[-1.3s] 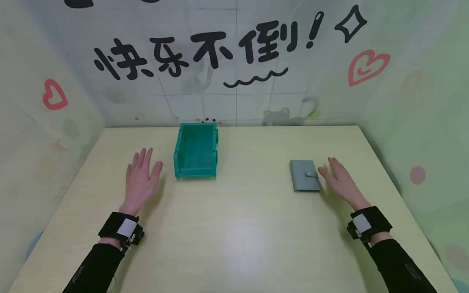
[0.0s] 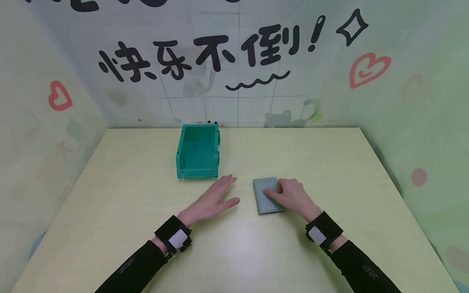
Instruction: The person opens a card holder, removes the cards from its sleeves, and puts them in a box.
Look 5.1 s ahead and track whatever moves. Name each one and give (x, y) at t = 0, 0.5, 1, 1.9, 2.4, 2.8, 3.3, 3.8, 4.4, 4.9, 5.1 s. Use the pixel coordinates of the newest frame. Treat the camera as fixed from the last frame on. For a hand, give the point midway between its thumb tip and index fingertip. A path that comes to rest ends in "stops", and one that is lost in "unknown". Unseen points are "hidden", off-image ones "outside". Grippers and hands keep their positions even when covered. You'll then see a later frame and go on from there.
gray-blue card holder: (268, 195) (253, 202) (253, 204) (253, 204) (253, 204) (254, 205) (253, 204) (249, 206) (238, 206) (240, 210) (240, 210)
left hand: (234, 187) (243, 191) (245, 195) (246, 195) (251, 196) (254, 196) (254, 191) (238, 186) (225, 197) (237, 196) (236, 198)
right hand: (269, 192) (255, 200) (254, 203) (268, 201) (279, 203) (266, 204) (264, 200) (261, 201) (250, 196) stops

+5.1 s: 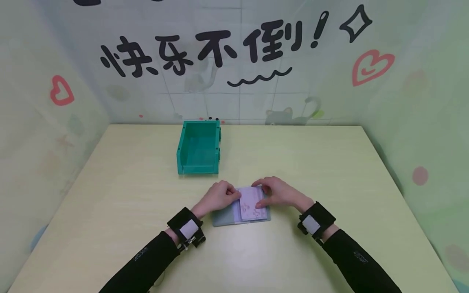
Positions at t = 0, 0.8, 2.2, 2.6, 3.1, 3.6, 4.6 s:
pink floral card: (252, 203) (252, 204) (250, 205) (247, 205) (243, 204) (227, 202) (205, 149)
left hand: (236, 195) (235, 195) (234, 200) (234, 203) (232, 202) (220, 196) (197, 143)

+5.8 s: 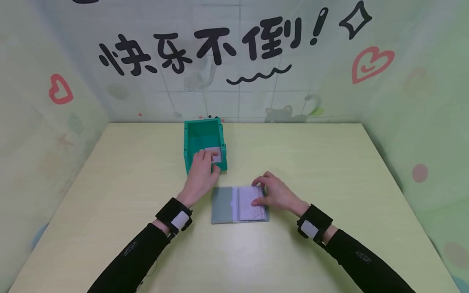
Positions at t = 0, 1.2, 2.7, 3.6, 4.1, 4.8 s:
pink floral card: hidden (252, 206) (252, 203) (251, 205) (248, 204) (241, 203)
left hand: (216, 162) (223, 193) (237, 195) (237, 197) (235, 197) (230, 198)
right hand: (249, 194) (237, 193) (250, 195) stops

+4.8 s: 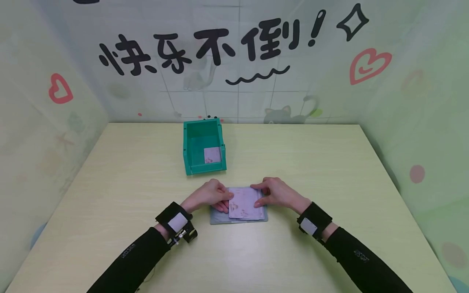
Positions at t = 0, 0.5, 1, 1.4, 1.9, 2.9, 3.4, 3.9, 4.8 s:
pink floral card: (240, 203) (227, 202) (214, 171) (211, 152) (210, 147) (213, 155) stops
left hand: (229, 197) (220, 191) (206, 160) (203, 143) (205, 139) (208, 154) (221, 167) (238, 196) (233, 186)

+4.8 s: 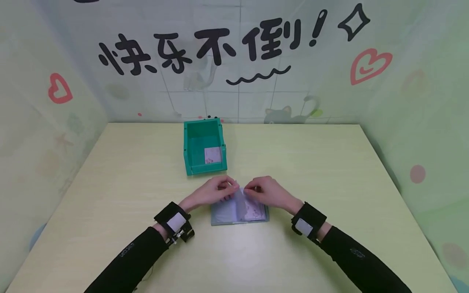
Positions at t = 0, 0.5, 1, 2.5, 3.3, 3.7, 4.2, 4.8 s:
pink floral card: (254, 208) (254, 208) (254, 208) (248, 204) (245, 204) (241, 203) (231, 201) (216, 159)
left hand: (234, 186) (225, 186) (218, 187) (233, 196) (231, 196) (230, 197) (223, 191) (209, 150)
right hand: (241, 191) (229, 197) (246, 194) stops

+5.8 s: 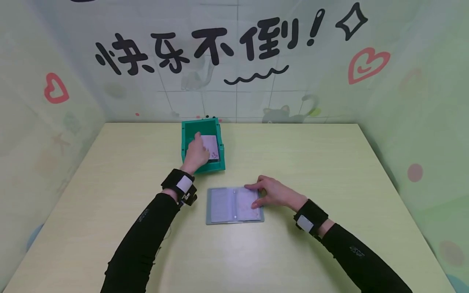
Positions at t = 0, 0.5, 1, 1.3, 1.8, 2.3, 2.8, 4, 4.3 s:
left hand: (200, 140) (206, 153) (208, 159) (228, 179) (237, 196) (235, 196) (223, 192) (235, 193) (234, 193)
right hand: (245, 195) (245, 195) (246, 196) (246, 195) (245, 195) (242, 194) (231, 198) (247, 195) (247, 196)

